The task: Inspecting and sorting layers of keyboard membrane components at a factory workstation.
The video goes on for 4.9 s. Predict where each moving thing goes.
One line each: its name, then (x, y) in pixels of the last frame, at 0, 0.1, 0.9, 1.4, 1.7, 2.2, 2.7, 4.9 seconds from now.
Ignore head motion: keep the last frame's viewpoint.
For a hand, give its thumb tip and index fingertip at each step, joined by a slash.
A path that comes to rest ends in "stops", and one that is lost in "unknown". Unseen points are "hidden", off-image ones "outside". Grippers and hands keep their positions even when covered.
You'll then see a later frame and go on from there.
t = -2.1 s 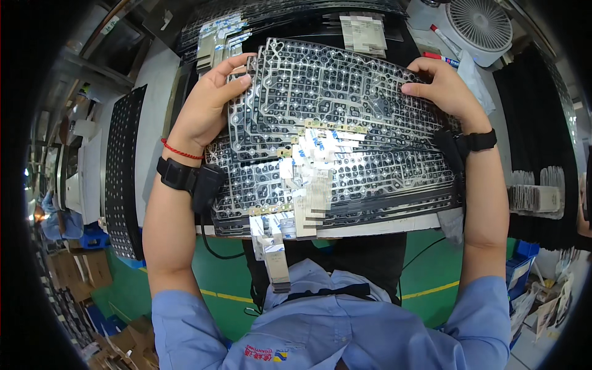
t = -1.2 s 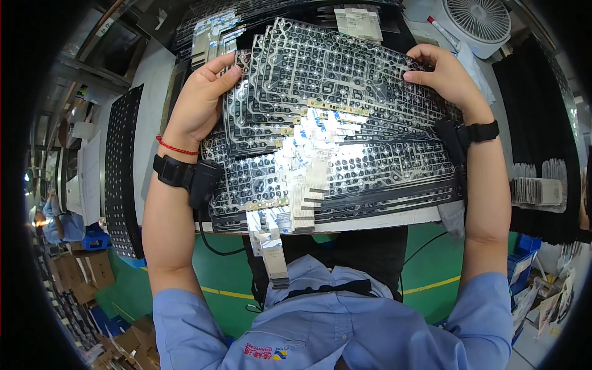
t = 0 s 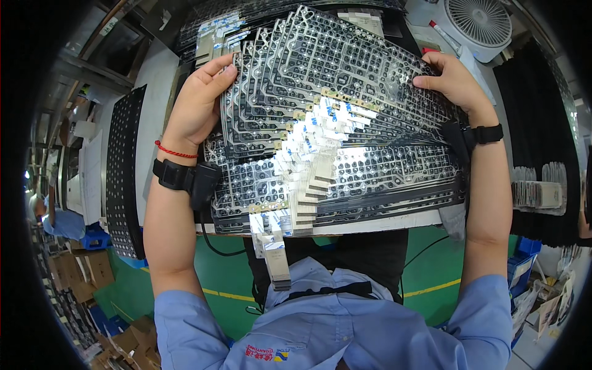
bunch of keyboard membrane sheets: (340, 83) (340, 83) (344, 80) (346, 76) (347, 70) (302, 17) outside outside
bunch of keyboard membrane sheets: (344, 174) (344, 174) (344, 174) (344, 174) (344, 174) (344, 174) (320, 154) (332, 100)
left hand: (233, 69)/(246, 55) (231, 68)/(244, 54) (228, 69)/(238, 58) (227, 64)/(240, 55) (251, 78)/(260, 72) (199, 53)/(205, 39) (166, 56)/(169, 49) (241, 76)/(248, 62)
right hand: (413, 83)/(416, 75) (413, 83)/(418, 76) (417, 79)/(420, 73) (421, 74)/(423, 70) (418, 73)/(423, 63) (406, 50)/(414, 21) (387, 131)/(383, 104) (398, 84)/(400, 70)

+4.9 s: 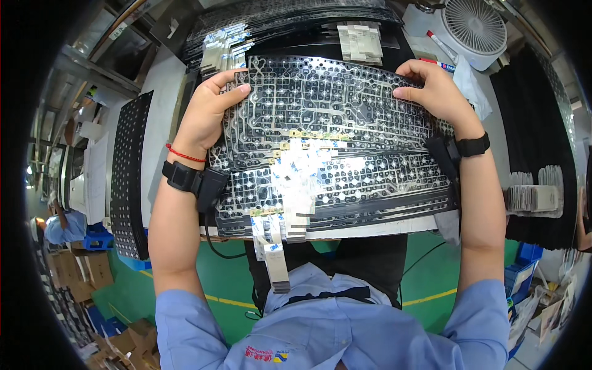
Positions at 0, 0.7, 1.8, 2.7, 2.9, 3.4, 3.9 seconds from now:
bunch of keyboard membrane sheets: (331, 111) (337, 100) (339, 80) (289, 9) stops
bunch of keyboard membrane sheets: hidden hidden (334, 170) (323, 166) (319, 165) (324, 136) (324, 136)
left hand: (246, 86)/(253, 73) (236, 80)/(248, 67) (251, 83)/(259, 81) (171, 65)/(167, 61) (170, 64)/(170, 57) (251, 118)/(259, 98) (237, 85)/(245, 90)
right hand: (395, 94)/(397, 81) (403, 88)/(397, 67) (407, 78)/(404, 57) (381, 144)/(372, 119) (383, 144)/(380, 120) (395, 117)/(396, 103) (392, 118)/(390, 104)

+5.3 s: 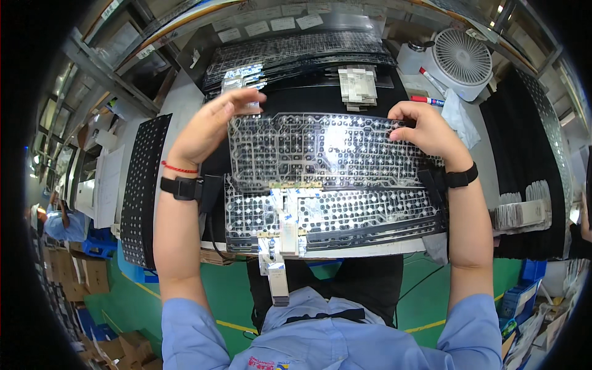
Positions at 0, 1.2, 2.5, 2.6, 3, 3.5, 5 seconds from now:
bunch of keyboard membrane sheets: (330, 152) (332, 146) (336, 132) (336, 132) (341, 128) (343, 122) (330, 124)
left hand: (235, 104)/(259, 90) (258, 124)/(270, 108) (256, 118)/(264, 102) (255, 118)/(264, 102) (255, 118)/(262, 102) (254, 115)/(260, 102) (267, 118)/(276, 106)
right hand: (392, 138)/(392, 126) (388, 138)/(378, 114) (390, 126)/(386, 102) (387, 129)/(386, 101) (390, 131)/(396, 110) (395, 128)/(400, 115) (377, 126)/(378, 95)

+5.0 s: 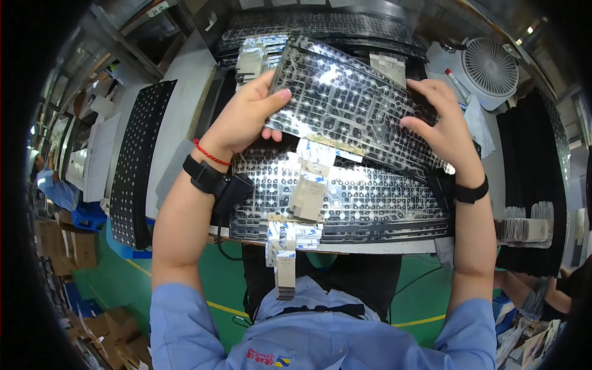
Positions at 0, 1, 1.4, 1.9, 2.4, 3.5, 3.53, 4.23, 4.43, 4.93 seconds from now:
bunch of keyboard membrane sheets: (353, 109) (324, 26) stops
bunch of keyboard membrane sheets: (344, 192) (335, 187) (341, 153) (353, 121) (355, 117) (361, 124) (361, 123) (369, 124) (368, 124) (359, 134)
left hand: (290, 93)/(299, 81) (211, 56)/(222, 52) (265, 84)/(279, 83) (296, 121)/(285, 80) (271, 91)/(279, 84) (286, 109)/(291, 103) (287, 109)/(289, 106) (290, 257)/(312, 257) (266, 179)/(262, 184) (280, 89)/(295, 78)
right hand: (406, 119)/(411, 87) (391, 176)/(397, 151) (408, 152)/(410, 132) (411, 130)/(416, 118) (416, 130)/(419, 118) (416, 129)/(415, 117) (416, 129)/(415, 117) (416, 127)/(416, 115) (416, 127)/(416, 116) (411, 129)/(412, 117)

